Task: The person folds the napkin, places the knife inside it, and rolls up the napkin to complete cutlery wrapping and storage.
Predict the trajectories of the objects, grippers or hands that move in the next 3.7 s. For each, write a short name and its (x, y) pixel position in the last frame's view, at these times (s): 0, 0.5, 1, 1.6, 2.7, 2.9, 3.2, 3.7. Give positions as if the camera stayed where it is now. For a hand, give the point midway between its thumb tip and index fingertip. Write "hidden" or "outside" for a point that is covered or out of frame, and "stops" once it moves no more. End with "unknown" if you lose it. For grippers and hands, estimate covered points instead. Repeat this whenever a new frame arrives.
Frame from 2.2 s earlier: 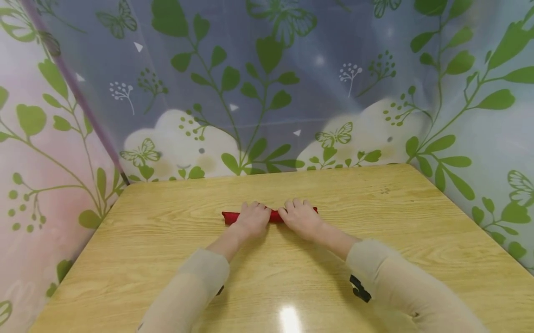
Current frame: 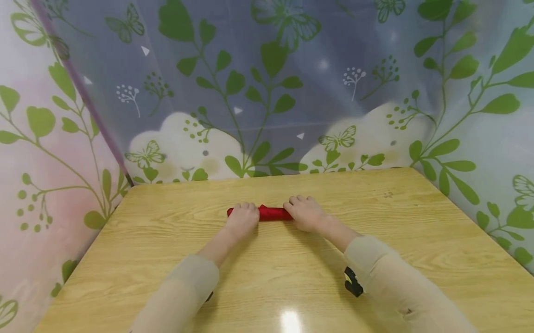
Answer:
right hand: (289, 212) (288, 209) (288, 211) (289, 211) (301, 212) stops

